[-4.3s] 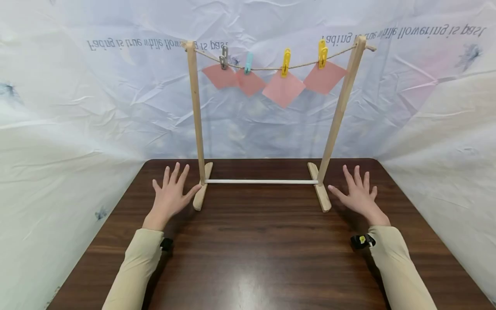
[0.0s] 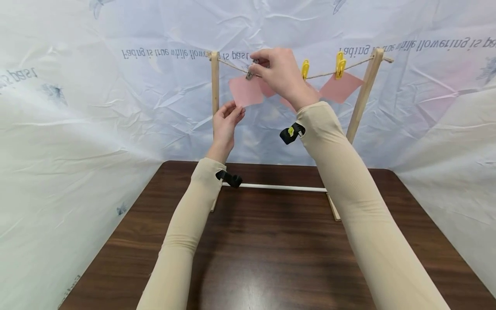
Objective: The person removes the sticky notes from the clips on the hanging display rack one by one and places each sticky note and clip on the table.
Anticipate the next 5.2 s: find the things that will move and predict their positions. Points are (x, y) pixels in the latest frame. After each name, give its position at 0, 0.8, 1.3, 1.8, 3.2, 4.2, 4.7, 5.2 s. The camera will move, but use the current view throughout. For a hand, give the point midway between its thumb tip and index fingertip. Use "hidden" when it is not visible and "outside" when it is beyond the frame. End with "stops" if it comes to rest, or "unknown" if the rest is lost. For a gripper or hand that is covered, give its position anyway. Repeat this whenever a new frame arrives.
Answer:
pink sticky note: (246, 90) (239, 94) (224, 93) (193, 96) (186, 155) (195, 174) (197, 180) (202, 180)
gray clip: (252, 71) (255, 56) (273, 62) (315, 88) (381, 168) (375, 192) (373, 197) (370, 199)
left hand: (241, 103) (232, 105) (215, 104) (183, 109) (174, 162) (183, 178) (185, 182) (190, 182)
right hand: (250, 59) (257, 44) (277, 52) (316, 77) (384, 159) (378, 185) (374, 190) (372, 192)

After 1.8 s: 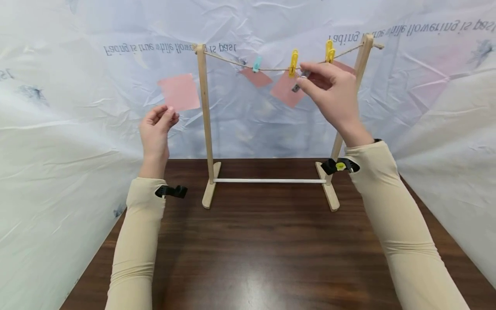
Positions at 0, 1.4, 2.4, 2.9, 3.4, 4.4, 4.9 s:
pink sticky note: (180, 93) (178, 151) (189, 169) (193, 174) (197, 175) (200, 175) (201, 177)
gray clip: (300, 82) (370, 157) (366, 181) (364, 185) (362, 188) (355, 192) (355, 193)
left hand: (171, 106) (168, 159) (178, 173) (181, 177) (186, 177) (190, 178) (191, 180)
right hand: (302, 70) (374, 148) (370, 174) (366, 178) (364, 180) (356, 185) (356, 187)

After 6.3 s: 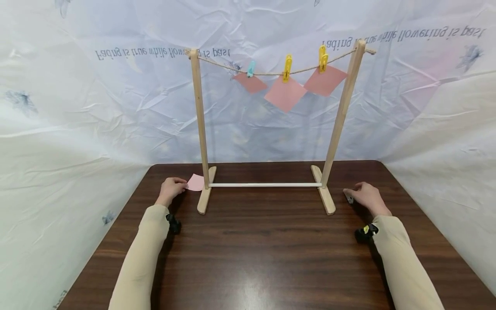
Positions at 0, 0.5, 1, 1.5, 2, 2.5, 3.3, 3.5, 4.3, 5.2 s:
pink sticky note: (250, 83) (250, 83) (250, 83) (250, 83) (250, 83) (250, 83) (250, 83) (250, 83) (250, 91) (248, 95)
left hand: (186, 184) (181, 162) (179, 132) (204, 122) (231, 117) (234, 106) (237, 73) (240, 75) (240, 87) (237, 95)
right hand: (355, 189) (362, 168) (362, 143) (353, 123) (334, 107) (312, 99) (282, 75) (277, 73) (262, 54) (250, 53)

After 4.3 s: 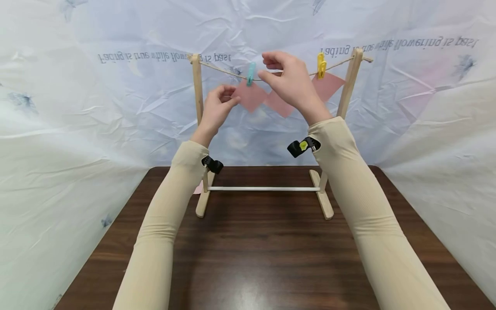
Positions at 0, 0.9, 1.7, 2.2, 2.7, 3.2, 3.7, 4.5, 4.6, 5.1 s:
pink sticky note: (250, 96) (247, 99) (246, 101) (247, 102) (241, 103) (232, 104) (217, 108) (179, 125) (174, 127) (167, 142)
light blue clip: (251, 74) (251, 78) (250, 79) (250, 77) (251, 69) (261, 68) (270, 86) (316, 116) (322, 120) (348, 139)
left hand: (241, 91) (237, 99) (236, 101) (235, 100) (229, 102) (219, 103) (204, 106) (166, 125) (161, 128) (155, 145)
right hand: (262, 60) (250, 59) (252, 68) (253, 65) (256, 58) (267, 60) (275, 77) (320, 106) (326, 110) (353, 128)

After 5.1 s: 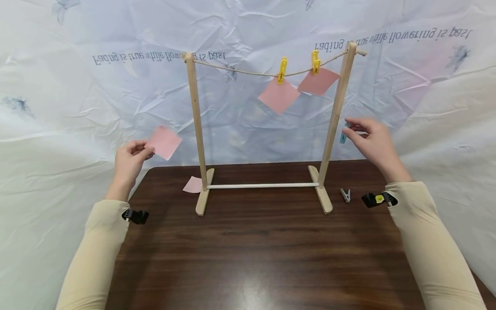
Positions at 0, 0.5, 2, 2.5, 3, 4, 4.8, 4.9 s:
pink sticky note: (164, 142) (169, 162) (183, 198) (186, 200) (188, 200) stops
light blue clip: (344, 133) (354, 153) (369, 189) (368, 196) (365, 196) (358, 196) stops
left hand: (152, 145) (155, 163) (173, 196) (176, 198) (180, 199) (179, 205) stops
right hand: (348, 123) (358, 144) (375, 180) (372, 188) (368, 188) (361, 189) stops

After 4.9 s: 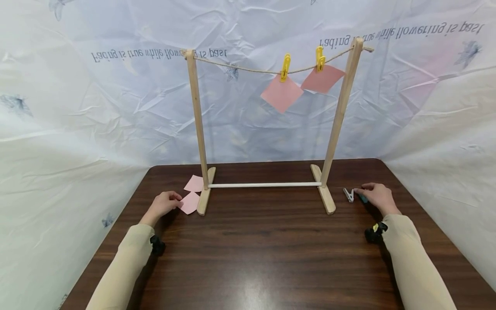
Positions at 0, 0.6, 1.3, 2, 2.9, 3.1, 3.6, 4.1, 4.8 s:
left hand: (180, 204) (181, 201) (170, 170) (164, 145) (186, 112) (201, 110) (241, 108) (256, 95) (271, 95)
right hand: (364, 188) (365, 187) (371, 169) (390, 133) (384, 58) (376, 41) (335, 25) (300, 37) (289, 51)

